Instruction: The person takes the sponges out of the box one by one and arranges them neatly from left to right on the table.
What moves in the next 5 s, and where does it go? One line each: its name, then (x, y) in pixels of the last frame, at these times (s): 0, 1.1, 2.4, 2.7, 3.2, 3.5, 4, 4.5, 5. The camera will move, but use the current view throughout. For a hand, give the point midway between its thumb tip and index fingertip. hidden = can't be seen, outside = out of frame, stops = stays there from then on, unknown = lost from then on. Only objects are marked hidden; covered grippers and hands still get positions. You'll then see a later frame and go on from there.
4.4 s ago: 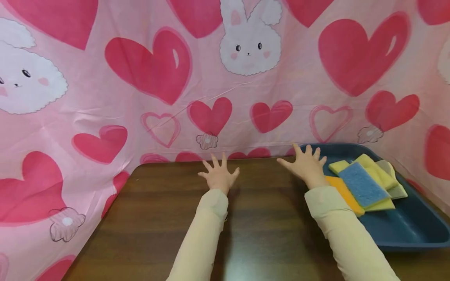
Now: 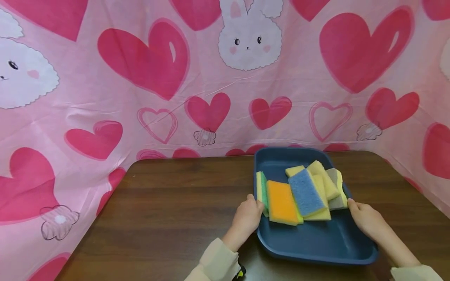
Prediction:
dark blue plastic tray: (307, 205) (277, 206) (255, 205) stops
blue-topped sponge: (307, 192) (278, 193) (258, 192) stops
pale yellow sponge: (319, 201) (290, 200) (264, 196) (263, 196) (258, 196) stops
pale yellow sponge: (325, 179) (295, 179) (274, 178) stops
left hand: (257, 207) (228, 210) (208, 212) stops
right hand: (356, 203) (322, 205) (301, 202) (300, 202) (299, 204) (299, 204) (282, 194) (265, 204) (264, 203)

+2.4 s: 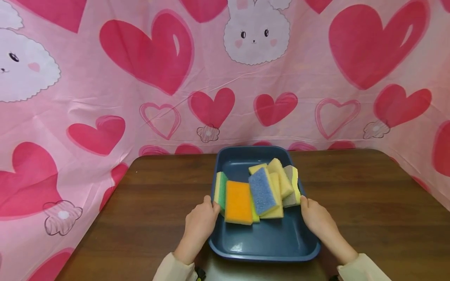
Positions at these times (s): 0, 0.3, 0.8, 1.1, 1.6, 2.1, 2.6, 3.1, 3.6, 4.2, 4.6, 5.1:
blue-topped sponge: (263, 190) (262, 191) (262, 191) (262, 191) (262, 191) (262, 191) (262, 190) (263, 189) (263, 184) (279, 164) (300, 146) (308, 145)
right hand: (306, 201) (305, 201) (304, 203) (304, 202) (288, 193) (270, 203) (269, 202) (269, 202) (275, 196) (297, 174) (317, 158) (323, 154)

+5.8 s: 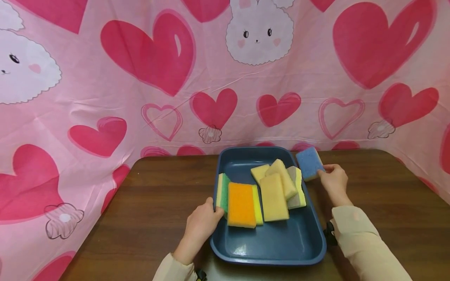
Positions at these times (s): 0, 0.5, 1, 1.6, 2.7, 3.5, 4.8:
right hand: (325, 171) (329, 177) (328, 180) (329, 182) (330, 163) (292, 192) (280, 205)

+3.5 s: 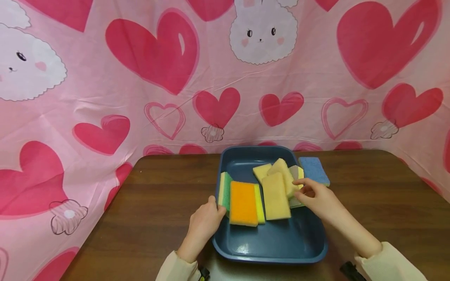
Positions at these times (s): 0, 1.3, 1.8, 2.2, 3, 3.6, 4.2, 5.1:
pale yellow sponge: (276, 196) (276, 196) (274, 195) (275, 191) (289, 165) (317, 152) (334, 156) (339, 165)
right hand: (295, 191) (283, 204) (284, 202) (286, 199) (307, 175) (335, 164) (354, 168) (362, 175)

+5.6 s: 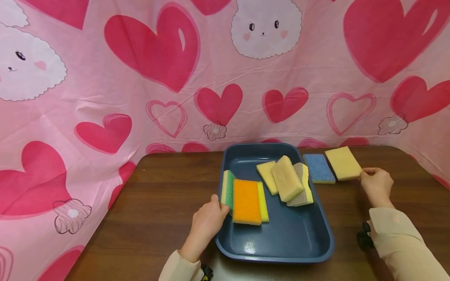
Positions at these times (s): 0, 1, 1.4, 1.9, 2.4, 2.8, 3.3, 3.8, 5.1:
right hand: (368, 174) (365, 178) (365, 180) (366, 181) (364, 171) (343, 156) (311, 166) (295, 183) (296, 185)

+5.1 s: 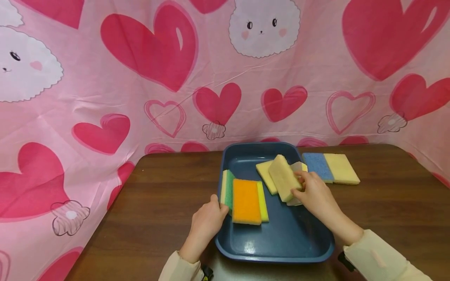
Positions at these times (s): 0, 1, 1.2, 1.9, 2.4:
pale yellow sponge: (284, 178) (279, 176) (278, 173) (289, 160) (313, 147)
right hand: (296, 184) (295, 182) (296, 180) (307, 166) (333, 156)

